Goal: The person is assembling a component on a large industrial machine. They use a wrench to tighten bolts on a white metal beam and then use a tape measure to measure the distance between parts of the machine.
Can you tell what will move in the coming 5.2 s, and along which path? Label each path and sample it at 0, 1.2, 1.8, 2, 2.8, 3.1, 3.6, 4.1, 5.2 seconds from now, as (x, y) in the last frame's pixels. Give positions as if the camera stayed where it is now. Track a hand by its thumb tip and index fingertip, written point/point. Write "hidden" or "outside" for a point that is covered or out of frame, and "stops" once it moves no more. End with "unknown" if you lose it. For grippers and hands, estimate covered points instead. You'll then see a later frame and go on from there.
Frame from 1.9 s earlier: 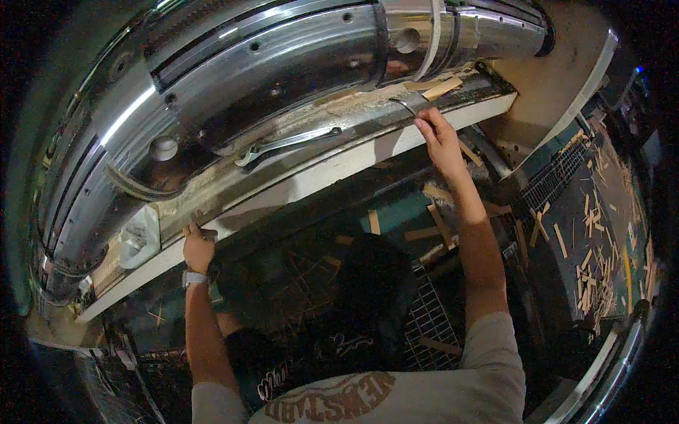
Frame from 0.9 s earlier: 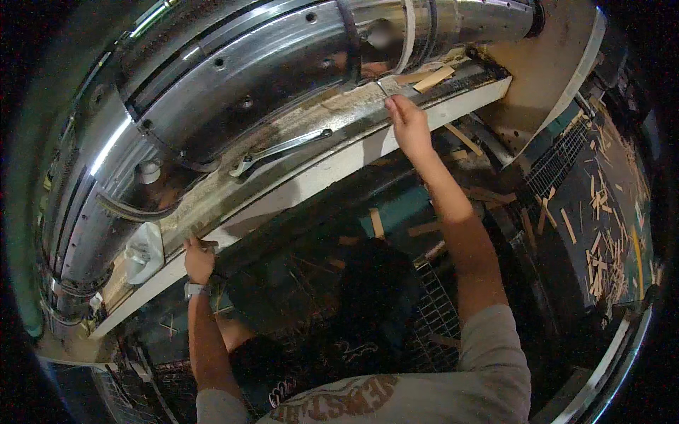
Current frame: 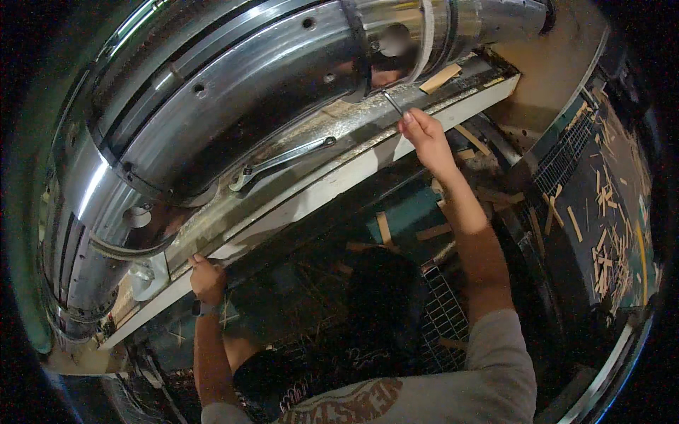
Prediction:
L-shaped metal hex key: (400, 110) (390, 97) (425, 89) (433, 88) (409, 100) (424, 96) (421, 95) (421, 97) (410, 106)
left hand: (212, 266)/(199, 258) (214, 263)/(201, 257) (216, 263)/(200, 255) (216, 261)/(200, 252) (212, 263)/(206, 258) (216, 253)/(211, 247) (214, 253)/(210, 252) (209, 251)/(204, 251) (202, 250)/(196, 255)
right hand: (404, 115)/(402, 130) (392, 103)/(384, 111) (418, 103)/(404, 104) (440, 89)/(408, 94) (435, 95)/(410, 96) (462, 90)/(438, 94) (457, 84)/(432, 89) (462, 88)/(431, 92) (428, 106)/(405, 90)

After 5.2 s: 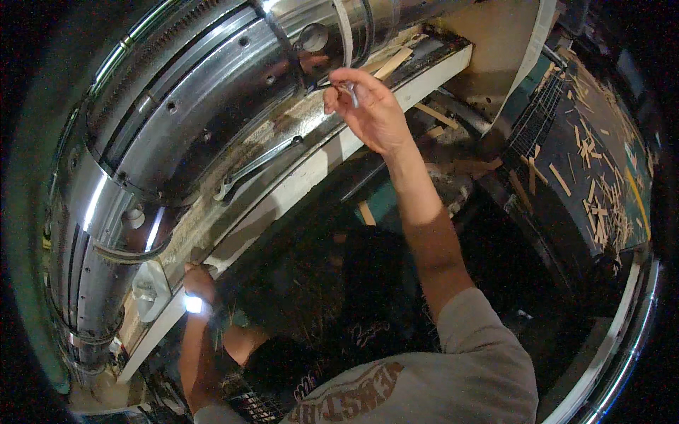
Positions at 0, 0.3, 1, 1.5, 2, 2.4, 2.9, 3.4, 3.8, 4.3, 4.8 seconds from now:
L-shaped metal hex key: (346, 90) (345, 87) (345, 83) (334, 98) (334, 98) (352, 92) (348, 96) (353, 88) (350, 89) (352, 86) (369, 83)
left hand: (203, 262)/(198, 267) (209, 264)/(205, 264) (207, 268)/(202, 261) (212, 268)/(202, 261) (213, 263)/(204, 255) (218, 258)/(213, 257) (217, 259)/(208, 257) (213, 261)/(203, 250) (212, 263)/(202, 253) (213, 264)/(204, 255) (221, 265)/(213, 262)
right hand: (361, 86)/(340, 78) (347, 70)/(355, 86) (344, 96)/(336, 96) (338, 101)/(340, 106) (339, 102)/(345, 105) (353, 93)/(357, 114) (350, 98)/(358, 113) (356, 92)/(361, 102) (353, 90)/(362, 97) (354, 88)/(363, 93) (369, 90)/(370, 90)

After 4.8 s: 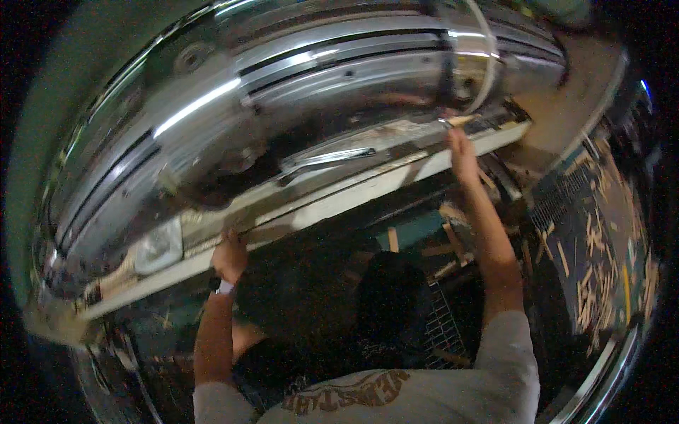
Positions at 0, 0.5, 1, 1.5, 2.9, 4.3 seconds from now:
L-shaped metal hex key: (450, 126) (403, 185) (334, 169) (311, 171) (282, 207) (306, 181)
left hand: (245, 242)/(237, 236) (250, 235)/(240, 231) (251, 230)/(240, 220) (252, 234)/(240, 228) (255, 233)/(238, 224) (250, 235)/(237, 224)
right hand: (449, 132)/(446, 132) (401, 189)/(402, 195) (337, 164)/(318, 174) (306, 167)/(301, 182) (289, 235)/(280, 214) (310, 159)/(303, 152)

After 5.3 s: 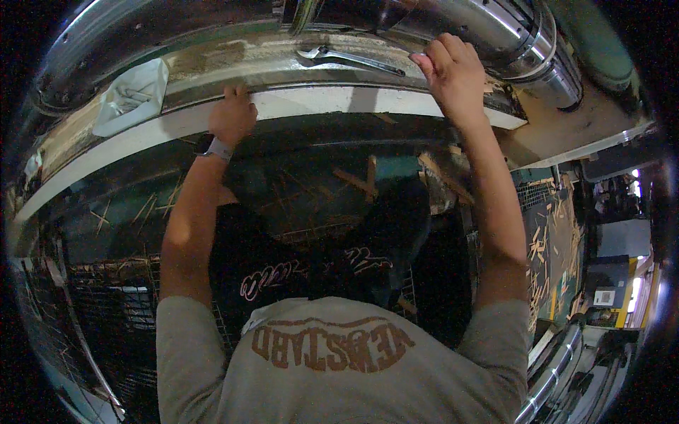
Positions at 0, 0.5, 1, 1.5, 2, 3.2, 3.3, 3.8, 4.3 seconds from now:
L-shaped metal hex key: (422, 55) (399, 55) (377, 52) (377, 55) (378, 53) (377, 39) (380, 43) (365, 39) (368, 52)
left hand: (251, 106)/(241, 92) (249, 108)/(240, 87) (249, 108)/(242, 94) (256, 108)/(244, 98) (254, 111)/(243, 98) (254, 108)/(241, 92) (260, 102)/(240, 90) (253, 110)/(245, 98) (266, 99)/(255, 87)
right hand: (416, 55)/(431, 53) (403, 65)/(412, 71) (410, 90)/(382, 78) (408, 93)/(401, 79) (412, 101)/(392, 78) (381, 40)/(383, 38) (388, 34)/(386, 42) (366, 47)/(374, 55) (385, 57)/(356, 36)

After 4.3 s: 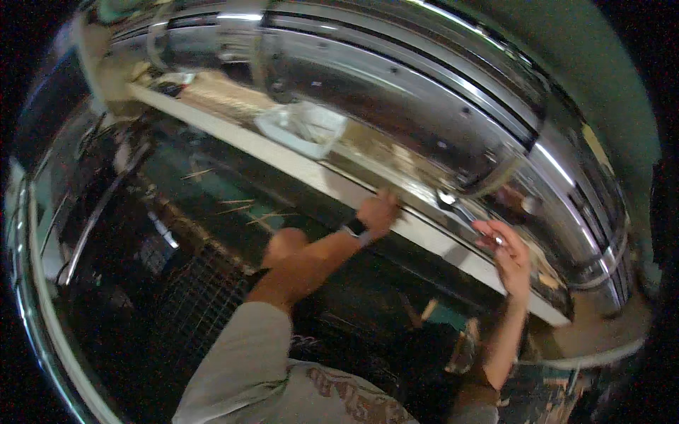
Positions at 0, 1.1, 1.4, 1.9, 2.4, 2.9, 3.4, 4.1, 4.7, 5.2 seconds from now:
L-shaped metal hex key: (492, 238) (487, 253) (494, 242) (496, 233) (476, 231) (451, 225) (479, 237) (496, 232) (483, 232) (479, 229)
left hand: (397, 211)/(395, 196) (389, 209)/(387, 196) (398, 213)/(392, 201) (387, 213)/(376, 205) (368, 203)/(355, 191) (361, 198)/(353, 191) (372, 201)/(363, 196) (379, 205)/(367, 195) (378, 208)/(367, 197) (371, 200)/(360, 191)
right hand: (500, 249)/(491, 221) (489, 250)/(492, 240) (496, 251)/(490, 253) (499, 237)/(499, 243) (479, 235)/(465, 243) (479, 224)/(456, 207) (479, 245)/(467, 253) (497, 237)/(497, 245) (482, 236)/(470, 248) (482, 235)/(468, 248)

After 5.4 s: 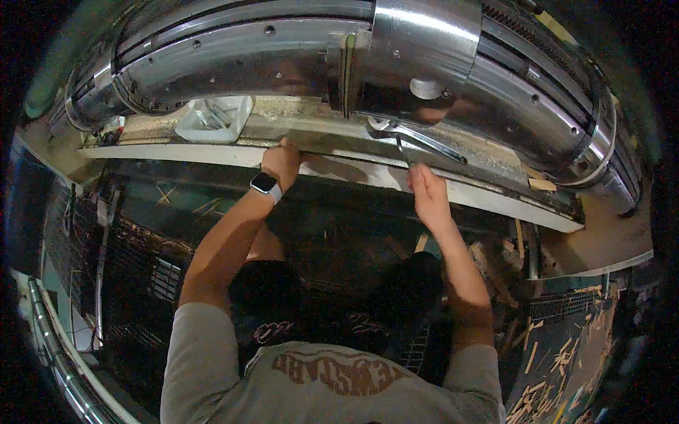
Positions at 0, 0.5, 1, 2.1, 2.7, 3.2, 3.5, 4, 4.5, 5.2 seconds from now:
L-shaped metal hex key: (406, 158) (421, 134) (408, 150) (367, 174) (328, 180) (147, 127) (141, 130) (148, 117) (151, 118) (157, 115)
left hand: (305, 155)/(292, 155) (309, 159)/(297, 155) (303, 157)/(293, 156) (295, 163)/(280, 156) (302, 165)/(295, 150) (165, 150)/(162, 138) (165, 151)/(161, 142) (163, 145)/(165, 138) (163, 145)/(165, 139) (163, 147)/(160, 135)
right hand: (414, 168)/(410, 182) (423, 137)/(429, 145) (418, 143)/(404, 165) (370, 178)/(361, 176) (315, 179)/(310, 176) (149, 127)/(141, 121) (140, 131)/(143, 121) (138, 117)/(145, 110) (145, 120)/(148, 109) (158, 116)/(154, 110)

